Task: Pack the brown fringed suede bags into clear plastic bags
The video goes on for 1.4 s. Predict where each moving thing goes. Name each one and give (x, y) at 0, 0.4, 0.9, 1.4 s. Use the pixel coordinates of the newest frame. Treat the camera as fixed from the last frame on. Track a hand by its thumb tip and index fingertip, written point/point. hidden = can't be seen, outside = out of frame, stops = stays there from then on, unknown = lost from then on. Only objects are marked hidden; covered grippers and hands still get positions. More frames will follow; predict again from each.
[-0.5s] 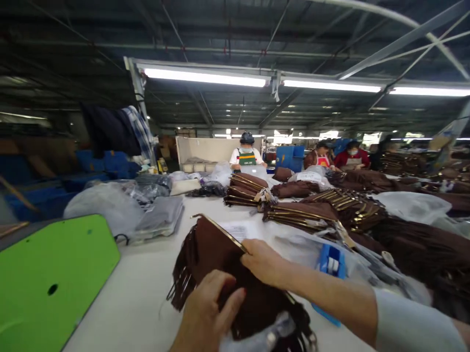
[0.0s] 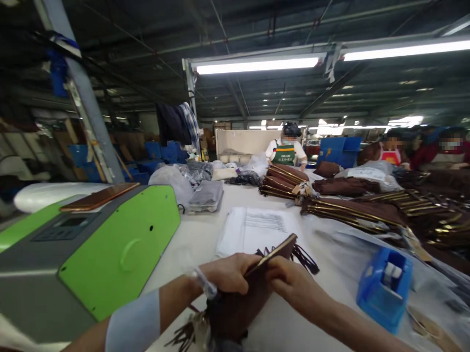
brown fringed suede bag: (246, 298) (261, 291) stops
left hand: (249, 301)/(275, 282) (234, 298)/(251, 285) (237, 255)/(232, 278) (235, 244)/(239, 276)
right hand: (277, 280)/(263, 270) (284, 270)/(290, 272) (286, 269)/(295, 273) (288, 270)/(295, 273)

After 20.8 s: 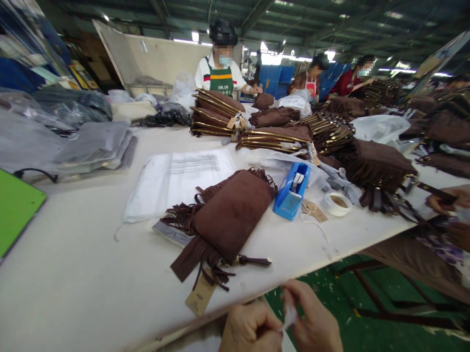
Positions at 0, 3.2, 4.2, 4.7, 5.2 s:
small clear plastic sleeve: (289, 317) (268, 314) (293, 282) (294, 282) (290, 282)
left hand: (275, 330)/(277, 337) (277, 299)/(270, 313) (257, 266)/(261, 260) (264, 266)/(269, 271) (262, 269)/(271, 269)
right hand: (289, 297)/(284, 291) (274, 305)/(264, 310) (291, 284)/(293, 286) (293, 282)/(291, 273) (287, 280)/(284, 274)

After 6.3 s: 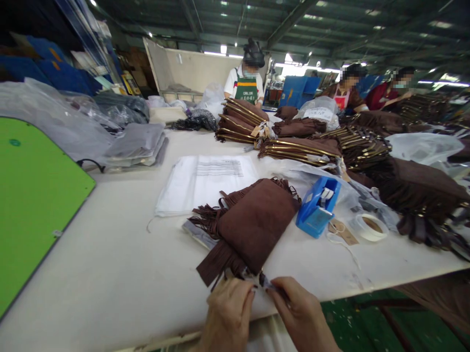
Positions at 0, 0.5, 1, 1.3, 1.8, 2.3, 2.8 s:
small clear plastic sleeve: (272, 292) (276, 285) (287, 305) (286, 305) (285, 307) (284, 304) (276, 313)
left hand: (249, 290)/(256, 286) (258, 270)/(263, 280) (265, 279)/(272, 284) (262, 285)/(268, 282) (255, 284)/(266, 291) (249, 277)/(261, 283) (260, 275)/(265, 290)
right hand: (273, 288)/(269, 288) (271, 286)/(270, 288) (265, 273)/(271, 283) (264, 271)/(272, 282) (265, 271)/(271, 281) (262, 266)/(267, 279) (261, 270)/(264, 283)

